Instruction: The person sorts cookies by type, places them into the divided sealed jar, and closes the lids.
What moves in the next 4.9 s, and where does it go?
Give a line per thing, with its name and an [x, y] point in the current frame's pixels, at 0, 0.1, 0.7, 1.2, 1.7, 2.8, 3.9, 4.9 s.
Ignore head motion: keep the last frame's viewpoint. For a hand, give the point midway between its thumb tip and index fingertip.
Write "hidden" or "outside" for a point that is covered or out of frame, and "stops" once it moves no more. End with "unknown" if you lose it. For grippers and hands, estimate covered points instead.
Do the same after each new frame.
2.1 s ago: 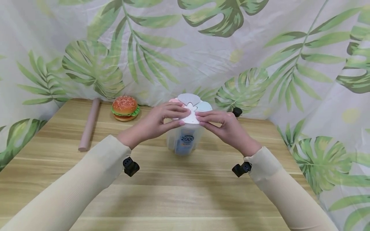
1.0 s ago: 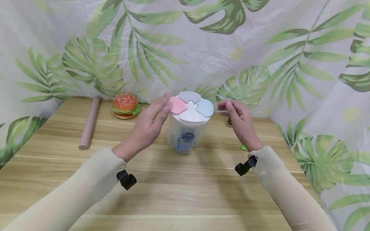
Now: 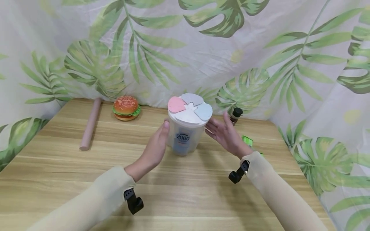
left hand: [161, 119] [160, 117] [162, 107] unknown
right hand: [208, 113] [208, 116] [207, 130] [204, 134] [198, 140] [195, 124] [196, 123] [196, 109]

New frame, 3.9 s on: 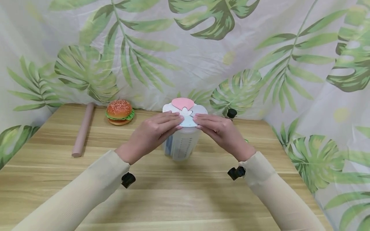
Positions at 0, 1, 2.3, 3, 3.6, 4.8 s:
green cookie packet: [242, 144] [242, 144] [242, 144] [241, 144] [241, 142] [189, 111]
left hand: [175, 126] [177, 120] stops
right hand: [190, 125] [189, 111] [231, 131] [234, 139] [233, 134] [191, 109]

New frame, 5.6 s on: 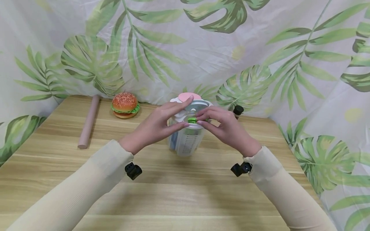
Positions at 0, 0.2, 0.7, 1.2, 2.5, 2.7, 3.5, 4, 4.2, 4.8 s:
green cookie packet: [193, 121] [186, 143] stops
green cookie packet: hidden hidden hidden hidden [261, 159] [261, 159] [262, 161] [246, 139] [239, 125] [208, 106]
right hand: [191, 125] [191, 126] [191, 127] [194, 125] [252, 154] [252, 154] [250, 155] [238, 135] [236, 122] [208, 105]

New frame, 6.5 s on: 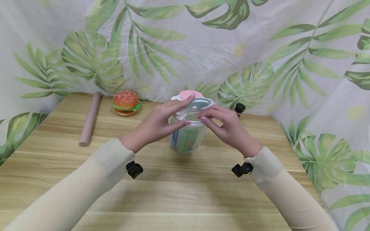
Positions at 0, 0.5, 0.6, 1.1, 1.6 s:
right hand: [193, 119] [200, 100] [198, 101] [200, 110] [199, 119]

